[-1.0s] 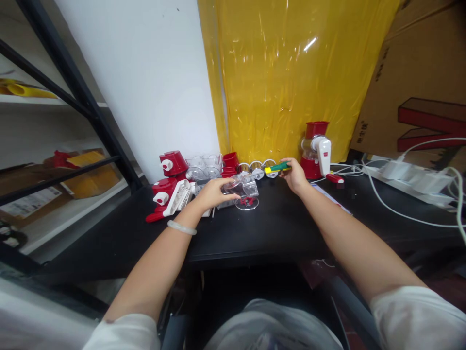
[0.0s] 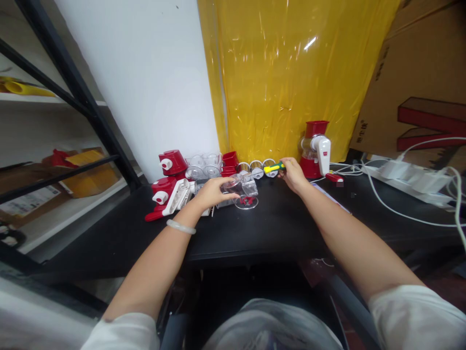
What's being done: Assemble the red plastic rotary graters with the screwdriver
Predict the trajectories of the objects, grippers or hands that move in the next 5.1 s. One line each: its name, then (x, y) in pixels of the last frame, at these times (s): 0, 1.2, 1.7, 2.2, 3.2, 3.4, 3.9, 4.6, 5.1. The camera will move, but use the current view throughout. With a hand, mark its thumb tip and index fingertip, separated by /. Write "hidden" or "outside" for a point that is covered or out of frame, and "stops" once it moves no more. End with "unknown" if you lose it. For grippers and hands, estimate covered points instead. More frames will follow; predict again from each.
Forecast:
left hand: (238, 197)/(236, 182) (238, 197)/(236, 182) (238, 196)/(235, 182) (239, 196)/(233, 183) (235, 197)/(225, 176) (235, 196)/(227, 176) stops

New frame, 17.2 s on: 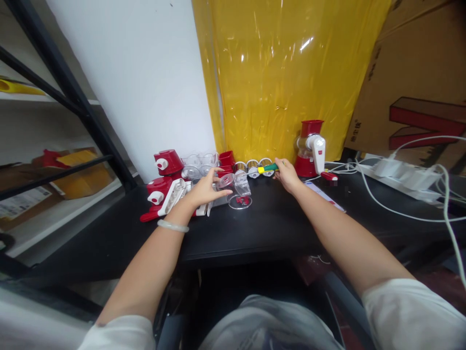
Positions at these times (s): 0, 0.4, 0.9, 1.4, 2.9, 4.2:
left hand: (232, 192)/(223, 173) (232, 192)/(222, 174) (231, 192)/(221, 175) (232, 193)/(222, 175) (232, 193)/(222, 176) (232, 191)/(226, 185)

